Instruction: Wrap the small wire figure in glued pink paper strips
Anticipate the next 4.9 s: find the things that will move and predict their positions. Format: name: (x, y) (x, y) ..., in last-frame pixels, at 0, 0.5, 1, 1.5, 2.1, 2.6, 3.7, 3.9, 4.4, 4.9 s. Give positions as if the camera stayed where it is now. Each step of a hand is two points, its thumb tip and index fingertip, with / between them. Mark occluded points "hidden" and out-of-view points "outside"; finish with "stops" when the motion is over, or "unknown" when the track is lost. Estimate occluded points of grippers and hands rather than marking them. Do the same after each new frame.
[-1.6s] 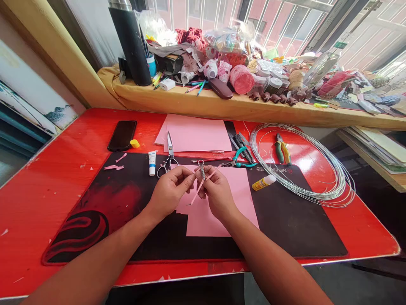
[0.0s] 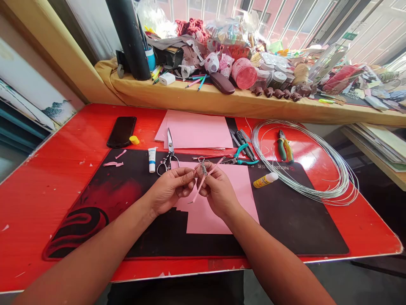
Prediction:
left hand: (197, 172)/(197, 177) (200, 174)/(193, 178) (198, 176)/(197, 177) (196, 174)/(197, 175) (195, 175)/(190, 181) (197, 177)/(194, 181) (200, 175)/(198, 177) (201, 174)/(198, 177) (203, 176)/(198, 177) (193, 165)/(187, 167)

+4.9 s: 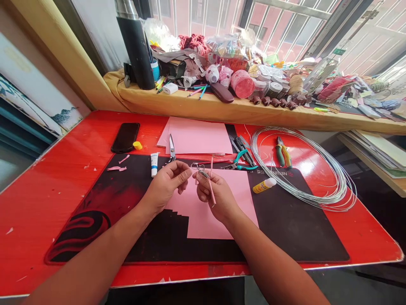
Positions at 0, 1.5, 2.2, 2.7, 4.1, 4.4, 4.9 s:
small wire figure with pink paper wrapping: (204, 174) (192, 180) (184, 171) (180, 173) (187, 174) (186, 173) (184, 171)
left hand: (195, 170)/(188, 172) (190, 172)/(189, 174) (181, 164)/(181, 165) (179, 164)/(177, 165) (184, 166)/(183, 166) stops
right hand: (196, 173)/(197, 180) (189, 181)/(189, 190) (194, 176)/(189, 182) (194, 176)/(189, 186) (189, 183)/(192, 185) (189, 183)/(192, 184) (191, 180)/(190, 183)

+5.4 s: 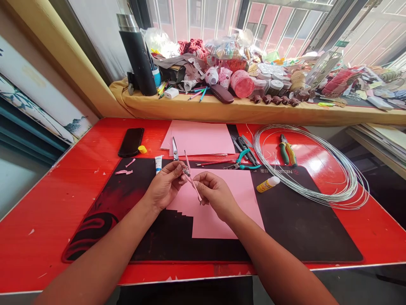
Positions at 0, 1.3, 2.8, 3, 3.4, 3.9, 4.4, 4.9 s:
small wire figure with pink paper wrapping: (187, 173) (187, 174) (188, 179) (189, 179) (191, 180) (192, 180) (191, 186) (189, 188)
left hand: (185, 166)/(183, 166) (186, 167)/(184, 166) (185, 167)/(186, 163) (185, 168)/(186, 163) (189, 170)/(186, 167) (189, 170)/(188, 164) (196, 176)/(196, 177) (197, 179)/(197, 181)
right hand: (192, 182)/(195, 184) (193, 181)/(196, 185) (202, 172)/(202, 174) (204, 170)/(204, 173) (204, 169)/(205, 173) (202, 174)/(202, 173) (198, 179)/(198, 180) (196, 181)/(196, 183)

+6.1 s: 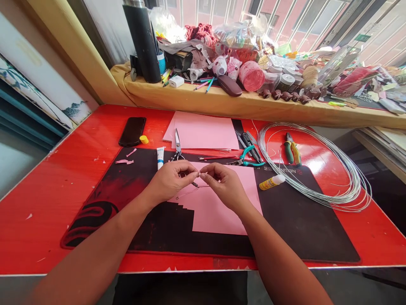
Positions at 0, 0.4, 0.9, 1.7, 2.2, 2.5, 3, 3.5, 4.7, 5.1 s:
left hand: (199, 172)/(199, 178) (199, 174)/(199, 179) (201, 177)/(198, 182) (203, 178)/(198, 183) (199, 178)/(200, 178) (199, 177)/(197, 182) (196, 176)/(195, 180) (197, 178)/(195, 182) stops

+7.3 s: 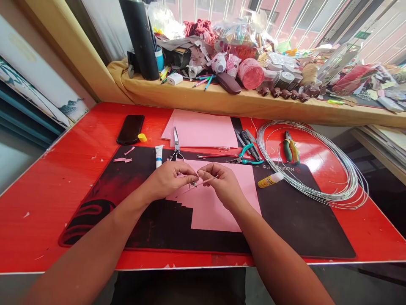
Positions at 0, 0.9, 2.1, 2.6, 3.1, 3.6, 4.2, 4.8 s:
left hand: (199, 177)/(199, 181) (198, 178)/(199, 185) (195, 169)/(191, 175) (193, 168)/(188, 172) (192, 165)/(188, 168) (190, 167)/(190, 170) stops
right hand: (198, 172)/(199, 176) (198, 172)/(200, 176) (201, 170)/(201, 170) (198, 172)/(194, 168) (207, 165)/(202, 162) (206, 164)/(201, 164) (206, 168)/(201, 168) (202, 171)/(199, 179)

